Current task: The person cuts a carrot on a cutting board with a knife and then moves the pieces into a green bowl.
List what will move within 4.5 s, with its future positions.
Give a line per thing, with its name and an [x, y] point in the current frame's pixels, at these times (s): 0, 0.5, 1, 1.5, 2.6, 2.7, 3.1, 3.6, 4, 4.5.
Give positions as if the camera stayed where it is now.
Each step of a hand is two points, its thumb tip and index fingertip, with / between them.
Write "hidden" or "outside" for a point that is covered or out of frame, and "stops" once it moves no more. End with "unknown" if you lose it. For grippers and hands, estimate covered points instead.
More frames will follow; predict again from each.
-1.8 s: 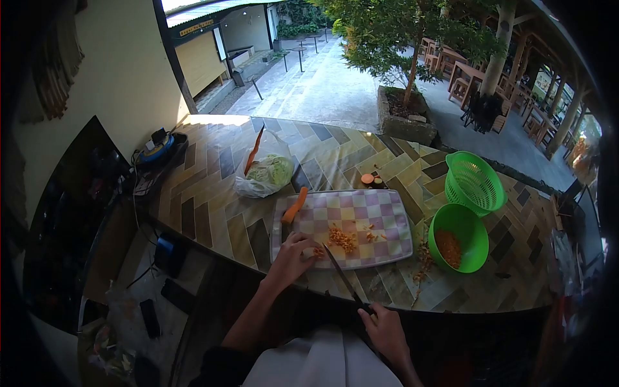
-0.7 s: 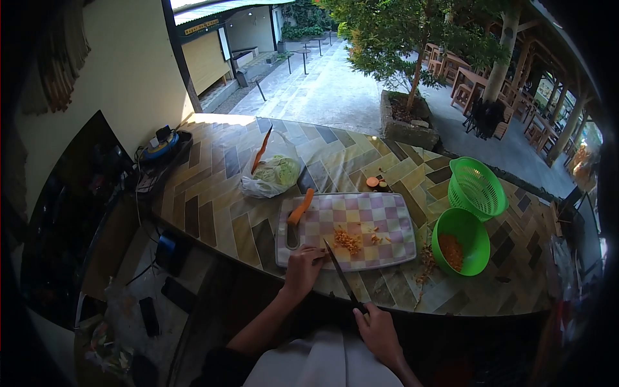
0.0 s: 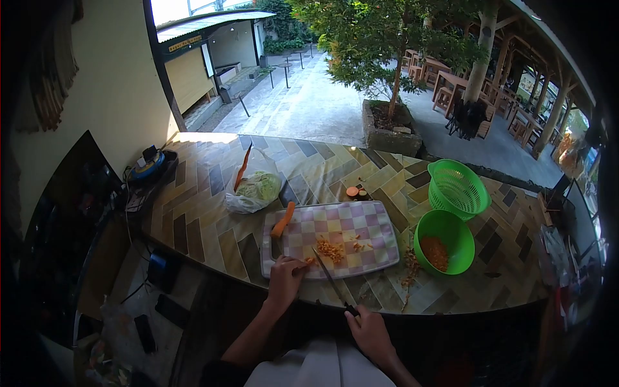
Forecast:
kitchen knife with black handle: [335, 284] [336, 285] [334, 285] [335, 283] [331, 280] [330, 282] [327, 272] [325, 275] [324, 271] [320, 271]
right hand: [346, 314]/[354, 314] [348, 315]/[356, 313] [346, 313]/[355, 314] [346, 313]/[353, 317] [347, 309]/[357, 311] [344, 311]/[356, 313] [339, 295]/[348, 299] [336, 297]/[348, 300] [336, 293]/[345, 297] [332, 298]/[343, 301]

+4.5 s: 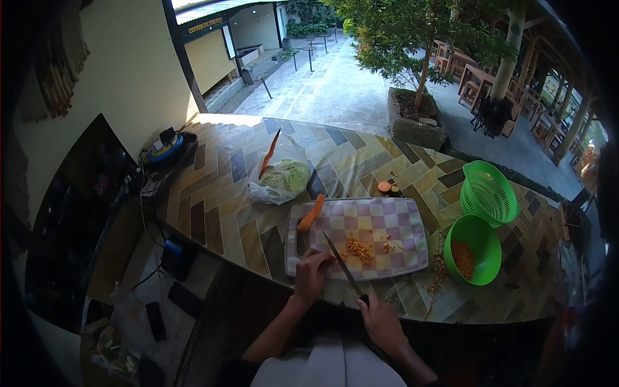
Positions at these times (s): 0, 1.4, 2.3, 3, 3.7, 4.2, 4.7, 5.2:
kitchen knife with black handle: [348, 273] [366, 277] [353, 279] [342, 281] [365, 272] [355, 274] [360, 271] [376, 273]
left hand: [330, 262]/[332, 258] [338, 262]/[340, 260] [322, 263]/[324, 257] [322, 262]/[319, 258] [336, 260]/[338, 256] [321, 253]/[322, 244] [326, 253]/[324, 248] [355, 257]/[349, 251]
right hand: [359, 302]/[369, 305] [375, 305]/[379, 313] [363, 304]/[369, 306] [353, 308]/[363, 311] [373, 299]/[380, 303] [366, 297]/[375, 301] [373, 297]/[381, 301] [383, 292]/[382, 305]

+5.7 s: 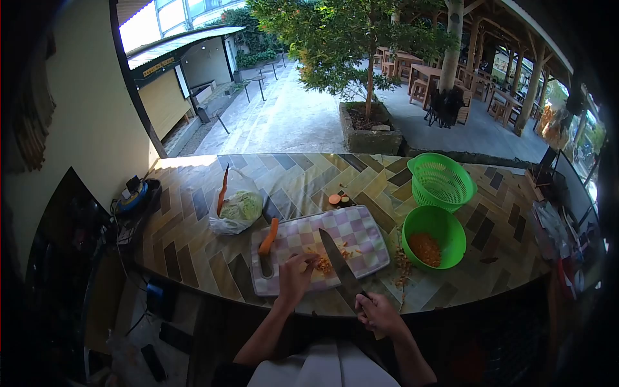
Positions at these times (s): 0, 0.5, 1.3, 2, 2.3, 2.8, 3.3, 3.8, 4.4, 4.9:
kitchen knife with black handle: [346, 277] [377, 268] [373, 276] [322, 287] [321, 286] [325, 283] [324, 282] [326, 284] [323, 287] [320, 290]
left hand: [318, 264]/[318, 257] [342, 253]/[346, 249] [338, 257]/[333, 250] [290, 278]/[295, 273] [293, 279]/[299, 274] [290, 279]/[295, 274] [298, 281]/[301, 275] [302, 278]/[301, 274] [295, 279]/[294, 273] [293, 281]/[292, 275]
right hand: [358, 296]/[358, 309] [386, 294]/[384, 307] [382, 303]/[381, 315] [341, 308]/[348, 317] [340, 308]/[346, 315] [344, 307]/[349, 314] [344, 306]/[349, 314] [346, 307]/[350, 316] [342, 310]/[348, 311] [340, 313]/[352, 316]

